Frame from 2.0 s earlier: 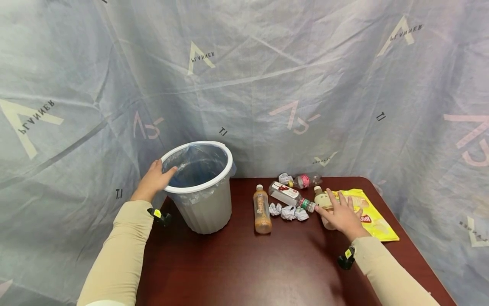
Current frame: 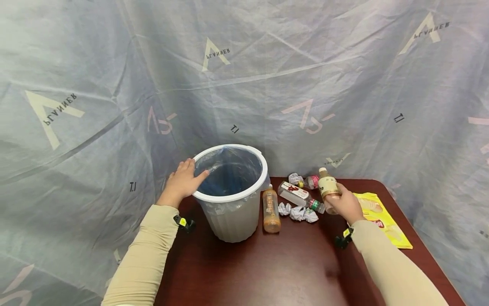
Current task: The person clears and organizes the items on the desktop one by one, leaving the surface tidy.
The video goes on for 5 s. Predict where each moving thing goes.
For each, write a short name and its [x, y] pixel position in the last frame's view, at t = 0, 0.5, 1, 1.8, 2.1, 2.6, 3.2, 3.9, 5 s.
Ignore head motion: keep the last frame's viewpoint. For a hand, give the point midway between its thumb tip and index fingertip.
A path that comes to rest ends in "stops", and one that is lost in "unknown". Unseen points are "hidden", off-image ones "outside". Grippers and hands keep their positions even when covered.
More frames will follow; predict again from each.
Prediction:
bottle with cream label: [329, 190] [319, 177] [303, 164] [274, 142] [260, 141] [241, 146] [232, 159] hidden hidden
right hand: [333, 190] [323, 176] [308, 163] [277, 140] [264, 139] [246, 144] [238, 158] [241, 155] [346, 158]

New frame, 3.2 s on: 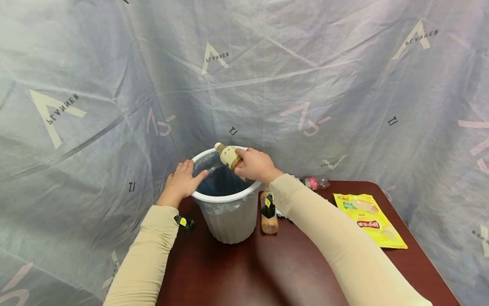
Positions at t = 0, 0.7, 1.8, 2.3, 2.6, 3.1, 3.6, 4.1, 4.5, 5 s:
yellow chip bag: [369, 220] [369, 220] [369, 220] [369, 220] [369, 220] [354, 209] [349, 211] [345, 213] [345, 221] [341, 214]
right hand: [236, 159] [240, 156] [342, 160] [363, 189] [365, 207] [358, 223] [368, 223] [366, 229] [368, 231] [369, 213]

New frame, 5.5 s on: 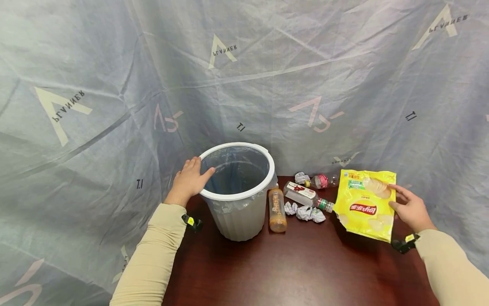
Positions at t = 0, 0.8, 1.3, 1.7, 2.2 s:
yellow chip bag: [365, 205] [357, 165] [337, 145] [319, 132] [299, 122]
right hand: [391, 192] [384, 151] [365, 129] [348, 116] [327, 108]

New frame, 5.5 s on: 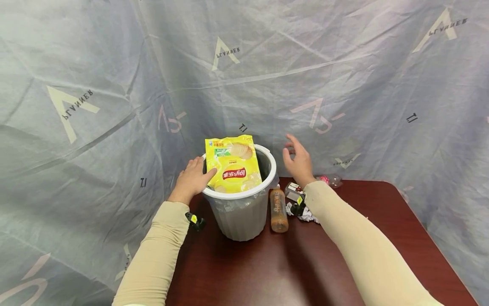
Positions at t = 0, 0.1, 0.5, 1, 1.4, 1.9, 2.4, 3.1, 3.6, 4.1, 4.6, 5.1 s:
orange drink bottle: [278, 209] [278, 209] [278, 209] [278, 209] [276, 208] [277, 207] [283, 185] [290, 153] [275, 140] [254, 142] [245, 152] [239, 162]
right hand: [286, 141] [287, 149] [285, 171] [283, 198] [276, 205] [279, 204] [284, 185] [294, 152] [280, 138] [258, 140] [246, 151] [242, 163]

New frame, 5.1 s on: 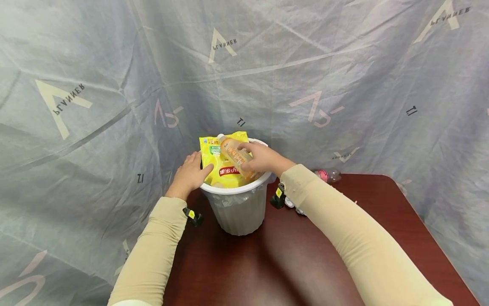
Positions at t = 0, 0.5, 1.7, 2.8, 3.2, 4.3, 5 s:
orange drink bottle: [237, 156] [233, 165] [233, 161] [227, 178] stops
right hand: [240, 158] [237, 169] [238, 165] [237, 157] [269, 138] [323, 169] [330, 197]

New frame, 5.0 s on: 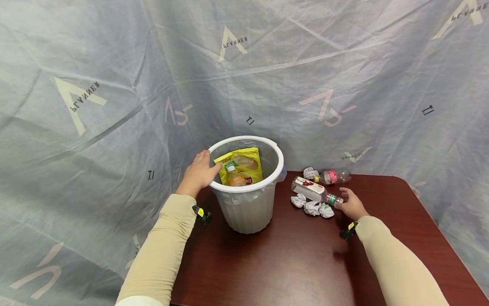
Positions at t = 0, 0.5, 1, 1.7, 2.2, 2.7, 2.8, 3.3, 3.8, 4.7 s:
clear bottle with white and green labels: [316, 192] [316, 192] [319, 182] [321, 162] [320, 140] [311, 126] [308, 125] [290, 128] [274, 138] [253, 174]
right hand: [339, 197] [339, 201] [342, 190] [349, 163] [351, 140] [346, 123] [343, 121] [324, 121] [306, 125] [318, 127]

